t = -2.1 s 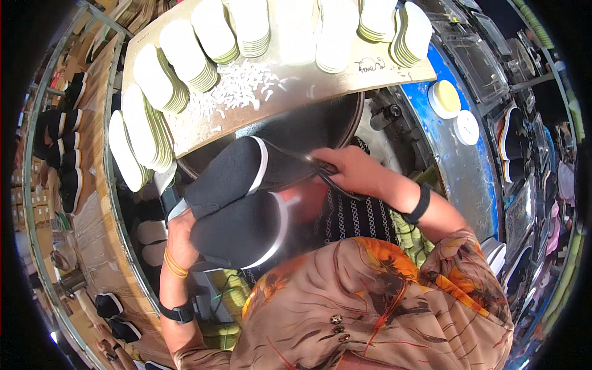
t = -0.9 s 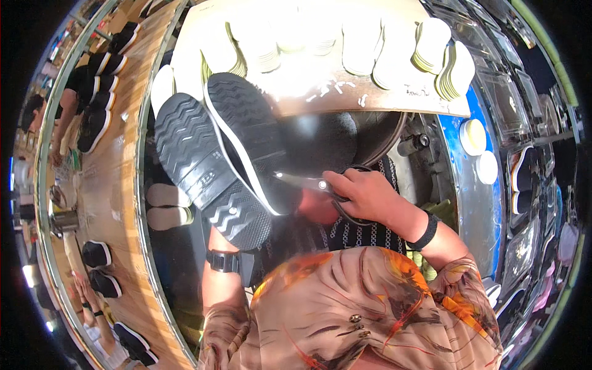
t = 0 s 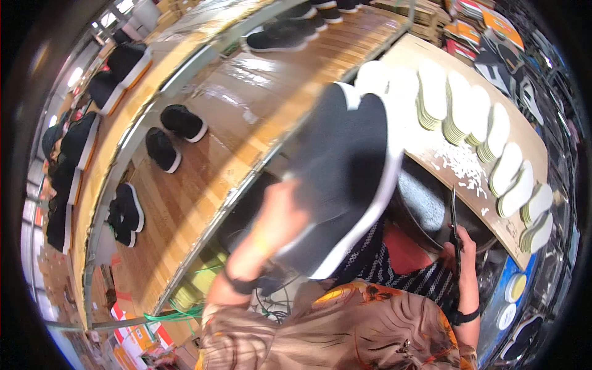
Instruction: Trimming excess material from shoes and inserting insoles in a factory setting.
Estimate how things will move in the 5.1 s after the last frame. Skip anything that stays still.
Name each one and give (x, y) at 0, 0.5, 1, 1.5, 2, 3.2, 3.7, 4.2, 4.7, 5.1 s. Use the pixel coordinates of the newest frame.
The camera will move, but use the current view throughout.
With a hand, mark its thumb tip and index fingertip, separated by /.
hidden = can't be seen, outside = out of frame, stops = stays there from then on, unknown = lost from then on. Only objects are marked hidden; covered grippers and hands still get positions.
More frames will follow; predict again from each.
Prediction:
black-handled scissors: (455, 233) (436, 232) (521, 319) hidden hidden (496, 246) (481, 255) (479, 264) (466, 356) (473, 355)
pair of black shoes with black soles: (342, 176) (153, 171) (147, 186) (141, 202) (136, 218) stops
pair of black shoes with orange soles: (531, 329) (531, 329) (531, 329) (541, 308) (547, 302) (419, 205) (416, 213) (419, 204) (399, 169) (402, 172)
left hand: (317, 210)/(309, 187) (132, 174)/(129, 167) (426, 217)/(426, 213) (422, 223)/(418, 216) (442, 233)/(444, 226) (395, 202)/(400, 192) (394, 202)/(401, 193) (405, 189)/(406, 185) (391, 190)/(394, 187) (397, 176)/(400, 177)
right hand: (444, 248)/(450, 227) (424, 249)/(436, 233) (502, 321)/(515, 313) (529, 318)/(539, 313) unknown

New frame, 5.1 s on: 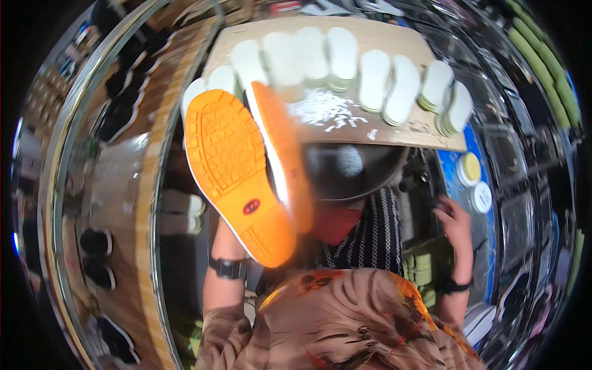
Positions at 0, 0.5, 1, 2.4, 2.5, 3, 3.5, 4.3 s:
pair of black shoes with orange soles: (252, 171) (315, 157) (309, 166) (309, 166) (309, 166) (309, 166) (309, 166) (303, 160)
white and green insole: hidden (447, 84) (443, 76) (235, 177) (237, 199) (291, 218) (296, 187) (285, 168)
white and green insole: (460, 106) (460, 106) (457, 106) (418, 168) (403, 186) (347, 203) (332, 197) (325, 167)
left hand: (246, 180)/(252, 177) (319, 170)/(310, 158) (432, 114)/(439, 94) (168, 186)/(182, 188) (176, 211)/(186, 213) (263, 251)/(257, 229) (286, 231)/(291, 209) (290, 204)/(292, 188)
right hand: (438, 211)/(443, 199) (363, 185)/(363, 166) (439, 131)/(446, 120) (496, 162)/(488, 150) (477, 169)/(468, 159) (353, 245)/(352, 224) (334, 253)/(331, 244) (336, 206)/(328, 191)

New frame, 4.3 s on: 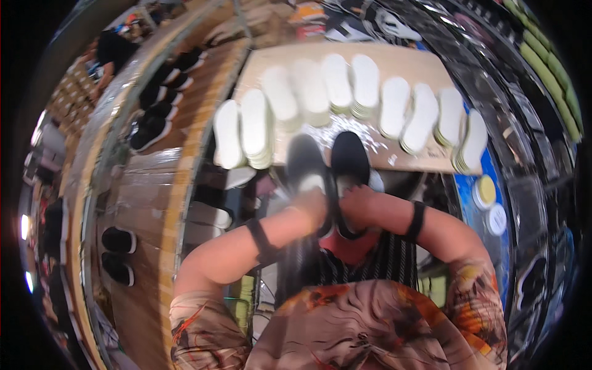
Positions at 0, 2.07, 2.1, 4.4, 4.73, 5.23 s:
pair of black shoes with orange soles: (329, 180) (186, 55) (184, 53) (176, 64) stops
pair of black shoes with orange soles: hidden hidden hidden (512, 130) (340, 160) (339, 185)
left hand: (314, 221)/(317, 206) (193, 47)/(187, 40) (195, 46)/(189, 39) (367, 197)/(361, 172) (314, 191)/(292, 176) (316, 193)/(305, 194)
right hand: (357, 225)/(350, 211) (402, 234)/(404, 234) (405, 235)/(406, 236) (518, 175)/(521, 165) (334, 233)/(341, 230) (414, 210)/(414, 189)

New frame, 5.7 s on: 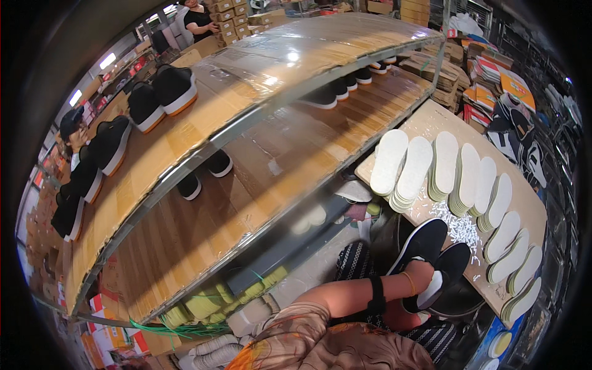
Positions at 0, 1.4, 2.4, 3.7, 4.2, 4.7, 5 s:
black-handled scissors: hidden outside (447, 311) outside hidden hidden hidden
pair of black shoes with orange soles: (433, 262) (435, 274) (414, 271) (414, 241) (440, 256) (434, 254) (434, 254)
left hand: (430, 283)/(424, 279) (390, 284)/(388, 283) (388, 261)/(388, 255) (423, 266)/(423, 266) (425, 268)/(422, 266) (374, 286)/(381, 277) (322, 254)/(322, 248)
right hand: outside outside/(490, 364) (442, 326)/(453, 306) outside (459, 315)/(477, 296) (454, 283)/(461, 258) (352, 249)/(348, 246)

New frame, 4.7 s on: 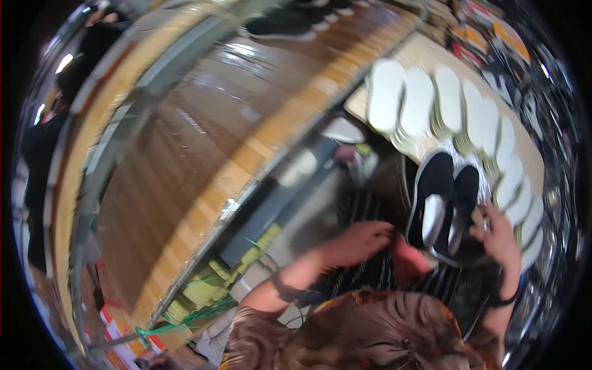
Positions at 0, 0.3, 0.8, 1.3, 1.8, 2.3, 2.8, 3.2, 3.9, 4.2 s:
white and green insole: hidden hidden hidden hidden (290, 173) (292, 208) (354, 197) (415, 225) (441, 229) (438, 231)
white and green insole: hidden hidden hidden hidden (306, 162) (386, 188) (495, 237) (485, 262) (465, 237) (459, 244)
left hand: (388, 242)/(393, 230) (319, 207)/(317, 200) (304, 181)/(294, 166) (303, 175)/(296, 159) (282, 180)/(279, 174) (287, 255)/(280, 240) (267, 193)/(282, 195) (387, 214)/(380, 210) (442, 273)/(448, 253) (438, 279)/(444, 264)
right hand: (474, 235)/(479, 206) (357, 201)/(351, 197) (314, 171)/(302, 159) (313, 170)/(309, 163) (330, 148)/(330, 148) (460, 207)/(454, 190) (531, 276)/(532, 265) (521, 282)/(521, 276) (454, 287)/(463, 273) (479, 240)/(483, 229)

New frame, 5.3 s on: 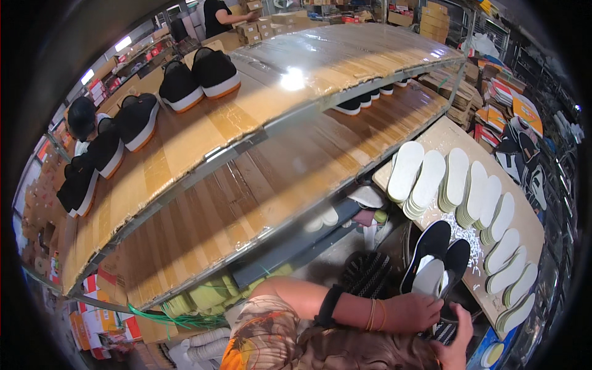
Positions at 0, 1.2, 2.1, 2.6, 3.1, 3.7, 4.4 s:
pair of black shoes with orange soles: (437, 264) (437, 264) (437, 262) (436, 264) (437, 255) (437, 260) (384, 261)
white and green insole: (427, 280) (420, 263) (425, 261) hidden hidden hidden (362, 283)
left hand: (426, 322)/(434, 313) (407, 282)/(415, 275) (423, 284)/(422, 282) (417, 286)/(416, 283) (414, 279)/(414, 277) (421, 274)/(424, 266) (369, 258)/(370, 239)
right hand: (434, 338)/(462, 304) (433, 308)/(434, 300) (436, 304)/(432, 297) (433, 300)/(437, 285) (430, 299)/(438, 283) (430, 300)/(437, 286) (469, 297)/(476, 280)

